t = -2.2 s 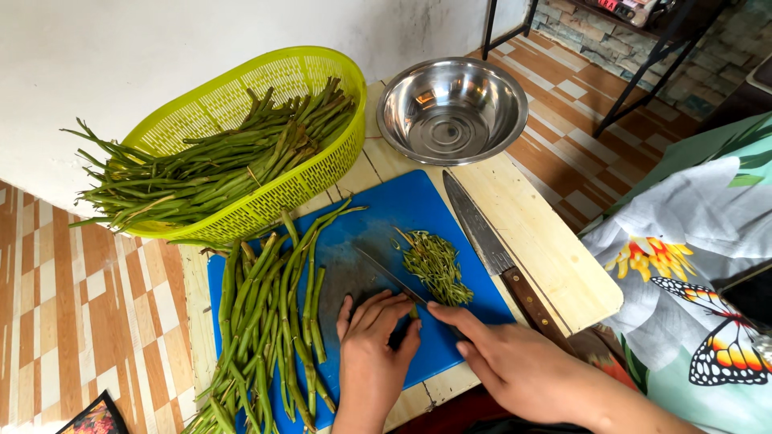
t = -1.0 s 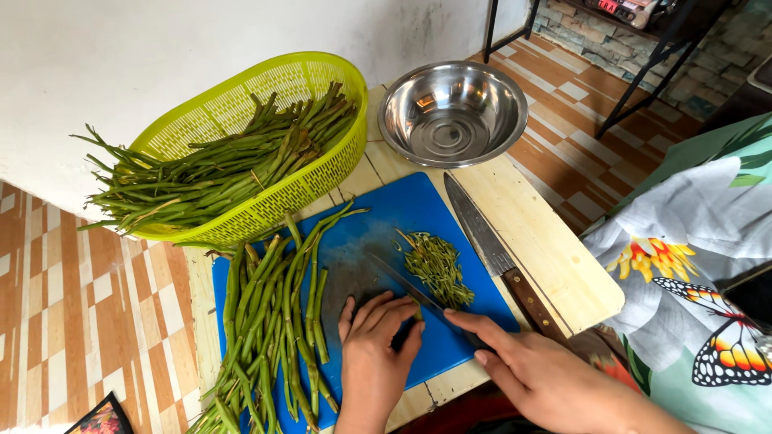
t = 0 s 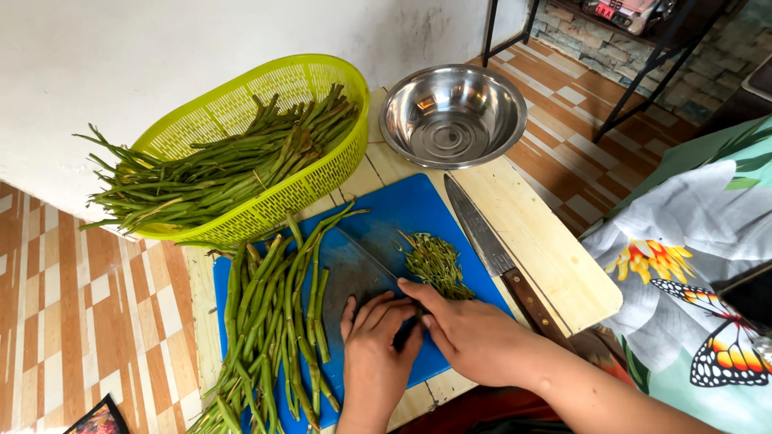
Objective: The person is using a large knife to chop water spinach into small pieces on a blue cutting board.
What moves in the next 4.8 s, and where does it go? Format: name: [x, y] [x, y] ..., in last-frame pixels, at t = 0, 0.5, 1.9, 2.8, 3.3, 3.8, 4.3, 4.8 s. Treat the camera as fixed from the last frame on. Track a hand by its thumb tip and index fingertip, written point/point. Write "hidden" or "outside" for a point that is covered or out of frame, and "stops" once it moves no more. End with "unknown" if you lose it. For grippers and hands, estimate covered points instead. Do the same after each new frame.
black-handled kitchen knife: [391, 276] [435, 303] [396, 279] [427, 306] [407, 290] [399, 283] [431, 303] [425, 307]
right hand: [428, 323]/[403, 280] [479, 352]/[448, 304] [434, 329]/[411, 284] [476, 360]/[443, 311] [446, 344]/[420, 296] [437, 334]/[412, 288] [476, 355]/[445, 310] [472, 363]/[439, 315]

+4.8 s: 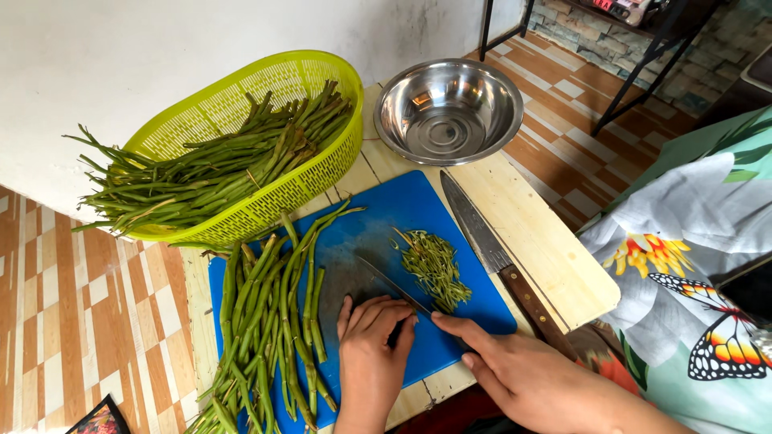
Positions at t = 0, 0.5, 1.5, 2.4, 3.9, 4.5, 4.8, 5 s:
black-handled kitchen knife: [420, 305] [406, 296] [435, 308] [407, 299] [427, 314] [414, 305] [392, 286] [401, 294]
right hand: [467, 361]/[434, 312] [447, 348]/[424, 302] [476, 354]/[459, 314] [448, 344]/[432, 313] [478, 363]/[457, 324] [457, 350]/[441, 318] [429, 326]/[418, 297] [440, 338]/[427, 305]

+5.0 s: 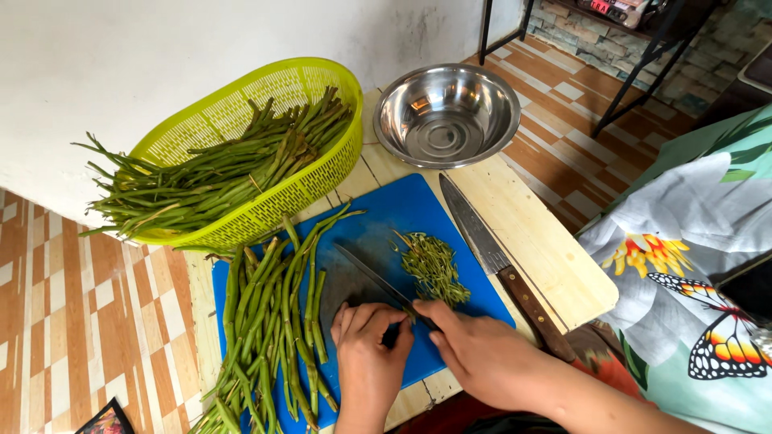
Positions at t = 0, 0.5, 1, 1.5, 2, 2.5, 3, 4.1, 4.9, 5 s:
black-handled kitchen knife: [398, 295] [439, 307] [424, 318] [422, 319] [383, 288] [428, 322] [428, 311] [421, 321] [420, 301] [414, 315]
left hand: [406, 323]/[401, 320] [407, 325]/[403, 322] [408, 325]/[401, 321] [407, 325]/[400, 321] [406, 326]/[400, 321] [405, 325]/[400, 321] [404, 326]/[401, 324] [405, 327]/[400, 323] [381, 314]/[383, 298] [363, 315]/[362, 300]
right hand: [436, 339]/[424, 305] [484, 352]/[465, 314] [478, 369]/[456, 329] [468, 369]/[450, 332] [420, 326]/[408, 295] [479, 371]/[458, 333] [477, 356]/[457, 318] [468, 371]/[449, 333] [464, 354]/[450, 315] [460, 368]/[443, 329]

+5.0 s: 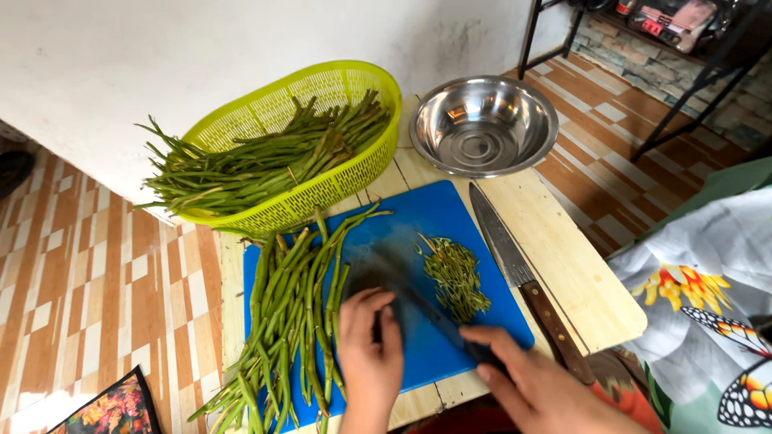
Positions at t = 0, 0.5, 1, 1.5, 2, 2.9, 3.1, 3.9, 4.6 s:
black-handled kitchen knife: [437, 317] [445, 294] [446, 299] [445, 297] [449, 297] [446, 301] [444, 304] [452, 308] [424, 288]
short water spinach stalk: [338, 306] [333, 301] [332, 303] [392, 314] [387, 315] [405, 319] [409, 320] [421, 324] [423, 328]
left hand: [386, 312]/[387, 297] [346, 324]/[324, 306] [330, 322]/[319, 297] [396, 331]/[385, 319] [377, 338]/[393, 317] [402, 324]/[399, 298] [408, 325]/[404, 297] [419, 321]/[416, 300] [421, 324]/[418, 300]
right hand: [480, 374]/[465, 334] [485, 341]/[476, 307] [487, 346]/[478, 308] [487, 341]/[475, 304] [488, 341]/[478, 305] [489, 356]/[468, 310] [488, 358]/[464, 315] [499, 367]/[476, 322] [463, 336]/[440, 298]

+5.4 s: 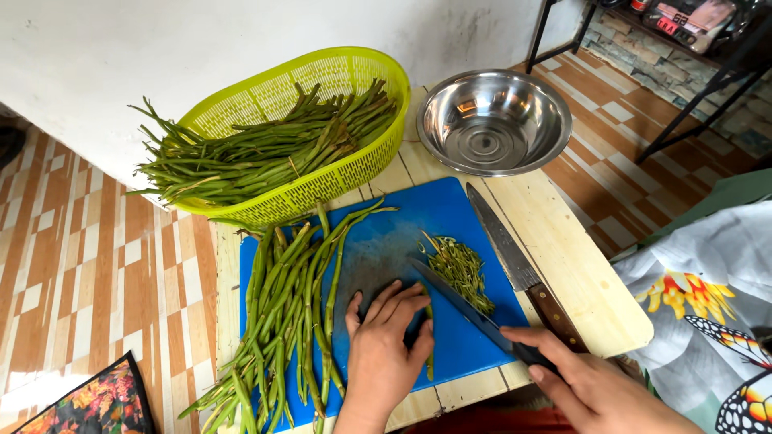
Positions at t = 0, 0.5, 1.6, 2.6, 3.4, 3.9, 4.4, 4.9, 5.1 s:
black-handled kitchen knife: [479, 319] [468, 322] [467, 321] [448, 312] [473, 332] [466, 318] [463, 321] [413, 283] [423, 291]
short water spinach stalk: [429, 330] [431, 336] [431, 339] [431, 345] stops
right hand: [533, 376]/[507, 337] [520, 375]/[495, 334] [511, 374]/[490, 332] [488, 371]/[463, 325] [523, 394]/[498, 349] [515, 374]/[489, 332] [510, 382]/[482, 338] [451, 334]/[432, 297] [462, 341]/[441, 301]

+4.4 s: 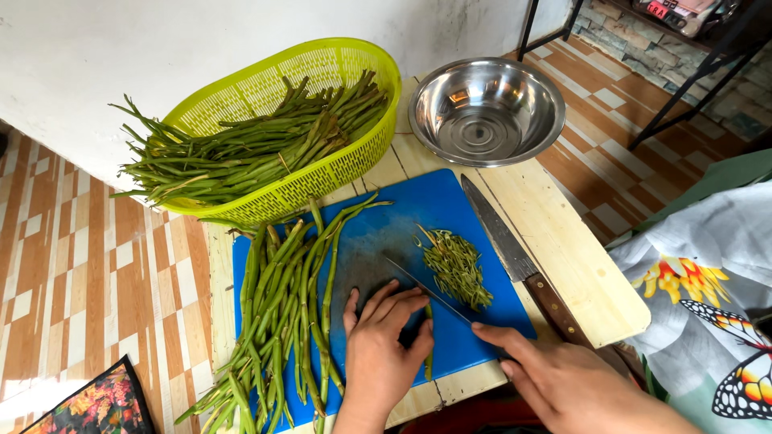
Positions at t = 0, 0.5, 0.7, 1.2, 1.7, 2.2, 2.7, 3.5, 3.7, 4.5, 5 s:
black-handled kitchen knife: [458, 313] [407, 277] [417, 285] [478, 319] [469, 320] [463, 317] [446, 308] [459, 314] [471, 319] [455, 312] [410, 280]
right hand: [507, 372]/[478, 329] [447, 327]/[426, 291] [458, 334]/[436, 295] [537, 381]/[507, 341] [525, 382]/[493, 335] [524, 380]/[494, 332] [494, 370]/[464, 322] [511, 364]/[483, 323] [527, 380]/[496, 336] [508, 369]/[476, 323] [448, 329]/[427, 291]

